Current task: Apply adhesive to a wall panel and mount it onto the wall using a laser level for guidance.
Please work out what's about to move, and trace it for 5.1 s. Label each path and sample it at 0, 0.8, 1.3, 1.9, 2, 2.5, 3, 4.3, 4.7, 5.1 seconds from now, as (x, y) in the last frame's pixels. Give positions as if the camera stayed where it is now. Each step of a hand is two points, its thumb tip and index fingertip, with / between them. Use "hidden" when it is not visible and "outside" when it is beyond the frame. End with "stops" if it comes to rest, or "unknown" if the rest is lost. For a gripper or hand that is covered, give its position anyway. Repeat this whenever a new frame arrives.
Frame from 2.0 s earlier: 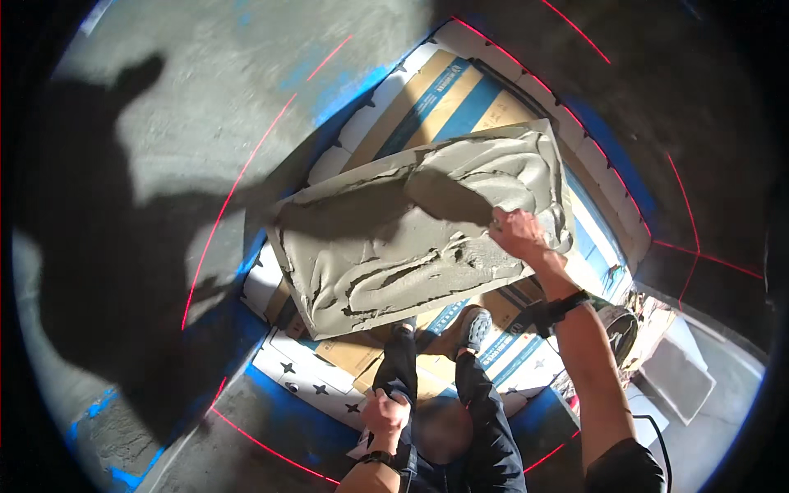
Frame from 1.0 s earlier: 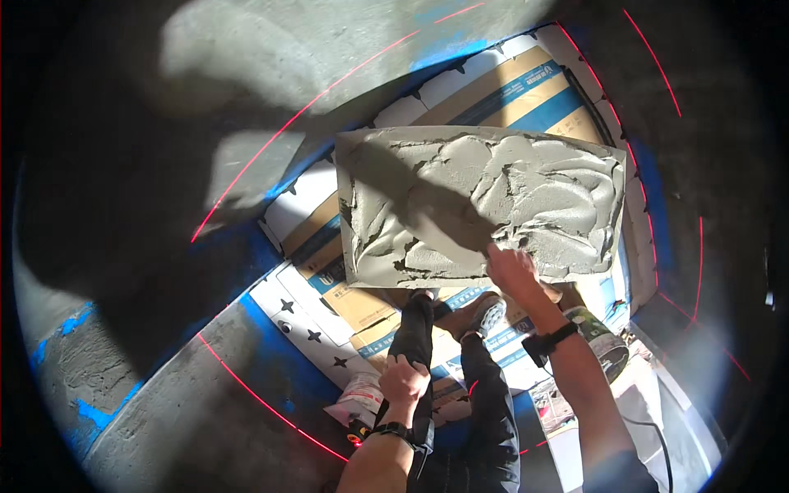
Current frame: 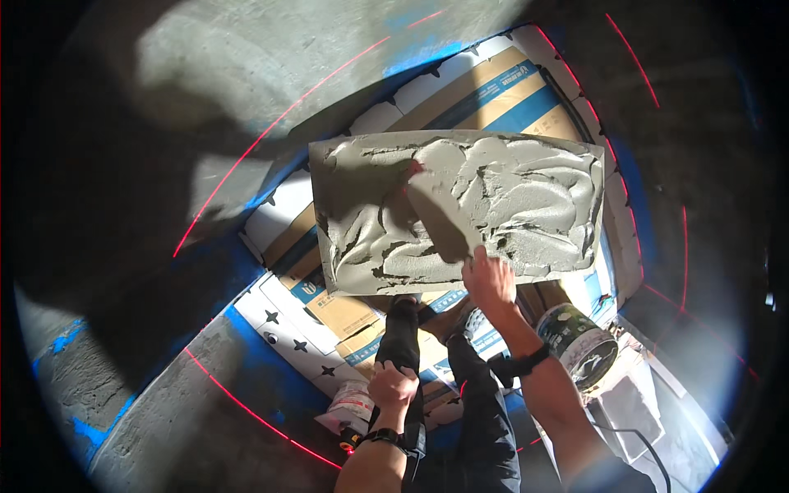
trowel with wooden handle: (448, 222) (477, 204) (468, 203) (460, 199) (462, 206) (508, 282) (603, 416) (596, 382) (567, 390) (534, 306)
left hand: (403, 369)/(391, 369) (408, 366)/(396, 367) (403, 368)/(392, 368) (400, 368)/(390, 369) (403, 367)/(392, 367) (398, 363)/(386, 362) (419, 339)/(407, 333) (406, 366)/(387, 352) (422, 372)/(404, 361) (402, 364)/(384, 359)
right hand: (472, 262)/(479, 261) (498, 244)/(502, 241) (496, 242)/(500, 242) (488, 238)/(493, 239) (486, 243)/(495, 243) (515, 334)/(520, 334) (588, 431)/(580, 433) (581, 399)/(575, 402) (551, 395)/(546, 400) (528, 346)/(530, 350)

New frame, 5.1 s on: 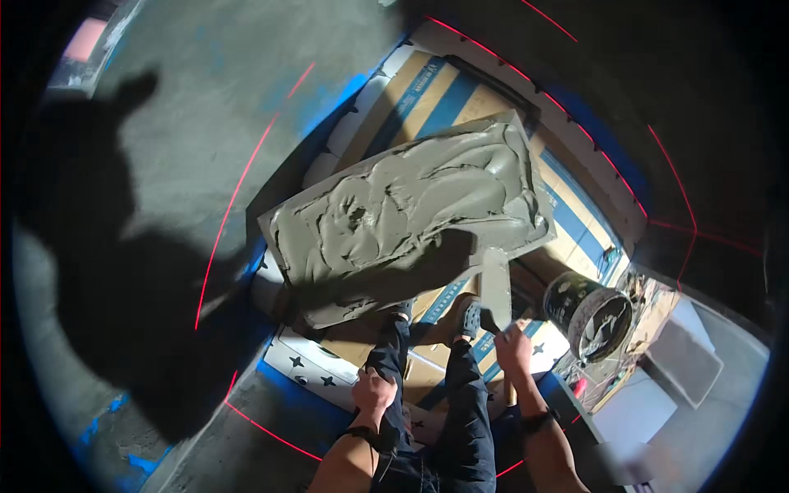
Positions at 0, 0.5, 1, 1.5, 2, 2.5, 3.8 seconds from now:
trowel with wooden handle: (496, 292) (434, 217) (342, 244) (450, 207) (477, 267) (480, 231) (604, 360)
left hand: (387, 376)/(372, 375) (376, 384)/(363, 384) (383, 382)/(371, 383) (391, 377)/(378, 377) (379, 379)/(363, 375) (381, 378)/(364, 373) (405, 369)/(390, 351)
right hand: (500, 333)/(507, 336) (451, 254)/(459, 254) (369, 274)/(377, 273) (456, 243)/(467, 243) (470, 304)/(477, 306) (496, 269)/(499, 269) (576, 374)/(575, 375)

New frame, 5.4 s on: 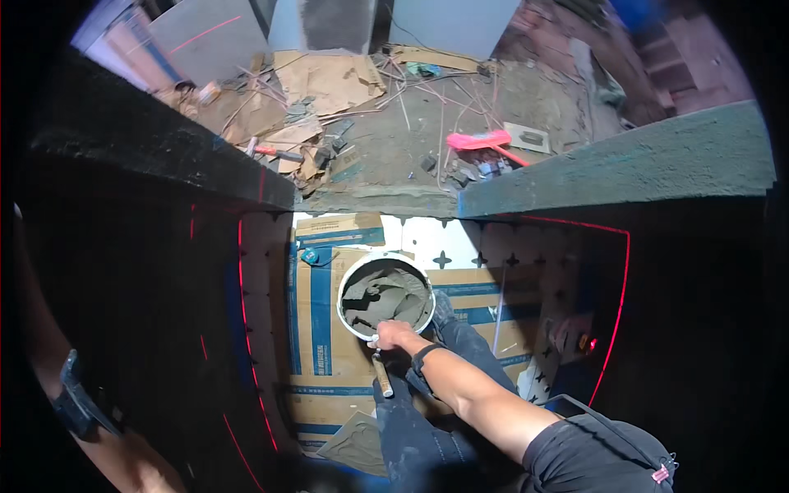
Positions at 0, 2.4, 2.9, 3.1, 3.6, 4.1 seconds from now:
dark green adhesive bucket: (386, 297) (498, 290) (488, 278) (469, 292) (478, 291) (478, 291)
right hand: (372, 344)/(385, 335) (514, 298)/(516, 298) (508, 298)/(511, 301) (521, 291)/(527, 295) (583, 314)/(585, 315) (451, 338)/(455, 333)

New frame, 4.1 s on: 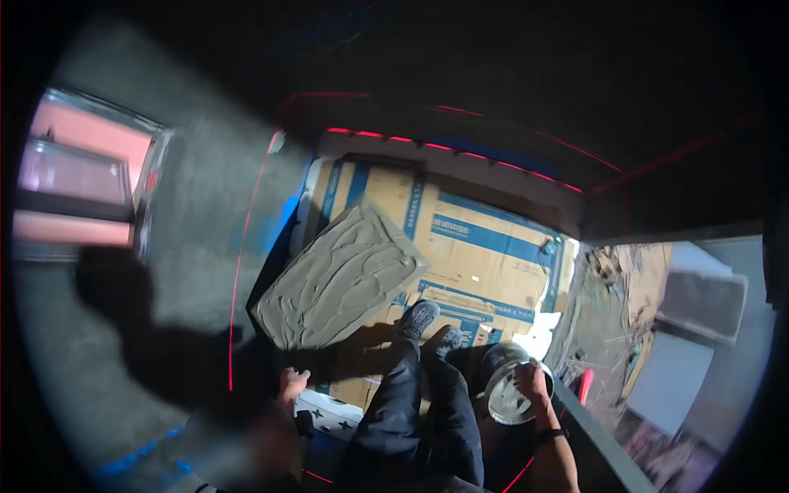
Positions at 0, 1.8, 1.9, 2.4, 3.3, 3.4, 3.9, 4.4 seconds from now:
large rectangular wall tile: (339, 280) (320, 255) (325, 254) (369, 250) (356, 260) (361, 258) (360, 264) (353, 265)
left hand: (309, 372)/(299, 370) (241, 290)/(249, 289) (246, 280)/(257, 280) (287, 248)/(291, 256) (269, 265)/(273, 263) (272, 258)/(279, 256) (269, 274)/(276, 272) (277, 275)/(282, 276)
right hand: (517, 371)/(517, 374) (423, 257)/(437, 256) (436, 261)/(450, 261) (497, 272)/(496, 271) (463, 259)/(469, 255) (470, 262)/(474, 259) (469, 275)/(470, 275) (496, 292)/(492, 294)

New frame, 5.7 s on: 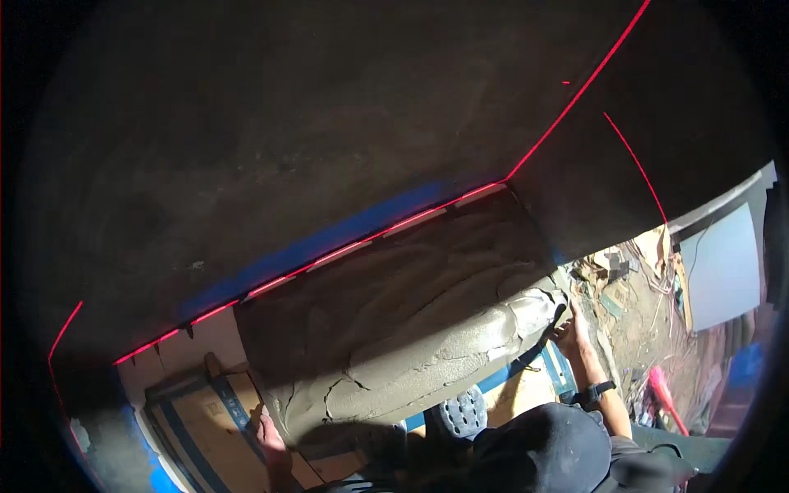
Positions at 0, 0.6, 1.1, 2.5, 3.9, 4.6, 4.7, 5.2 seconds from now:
large rectangular wall tile: (404, 320) (403, 314) (413, 326) (364, 215) (366, 208) (342, 206) (361, 180) (373, 174)
left hand: (261, 418)/(275, 401) (259, 415)/(271, 400) (283, 425)/(276, 417) (200, 327)/(184, 318) (218, 284)/(209, 292) (246, 272)/(190, 253) (223, 249)/(164, 233) (261, 307)/(257, 314)
right hand: (573, 300)/(560, 316) (568, 295)/(558, 308) (590, 292)/(582, 296) (489, 173)/(550, 144) (454, 173)/(477, 194) (472, 181)/(490, 181) (481, 172)/(498, 172) (463, 180)/(466, 164)

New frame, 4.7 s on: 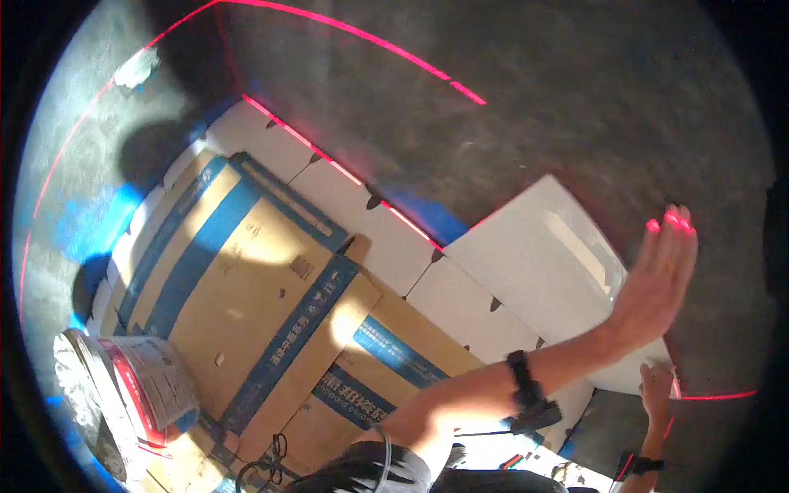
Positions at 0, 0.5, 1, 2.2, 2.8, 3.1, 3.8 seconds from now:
large rectangular wall tile: (555, 271) (584, 288) (584, 290) (537, 308) (537, 308) (537, 308) (545, 303)
left hand: (670, 285)/(681, 235) (599, 306)/(587, 303) (603, 271)/(604, 266) (425, 231)/(423, 226) (348, 270)/(332, 279) (360, 278)/(361, 262) (462, 175)/(457, 162)
right hand: (644, 372)/(647, 380) (645, 367)/(650, 362) (642, 353)/(647, 372) (617, 413)/(613, 423) (569, 435)/(567, 440) (568, 437)/(564, 440) (660, 407)/(654, 403)

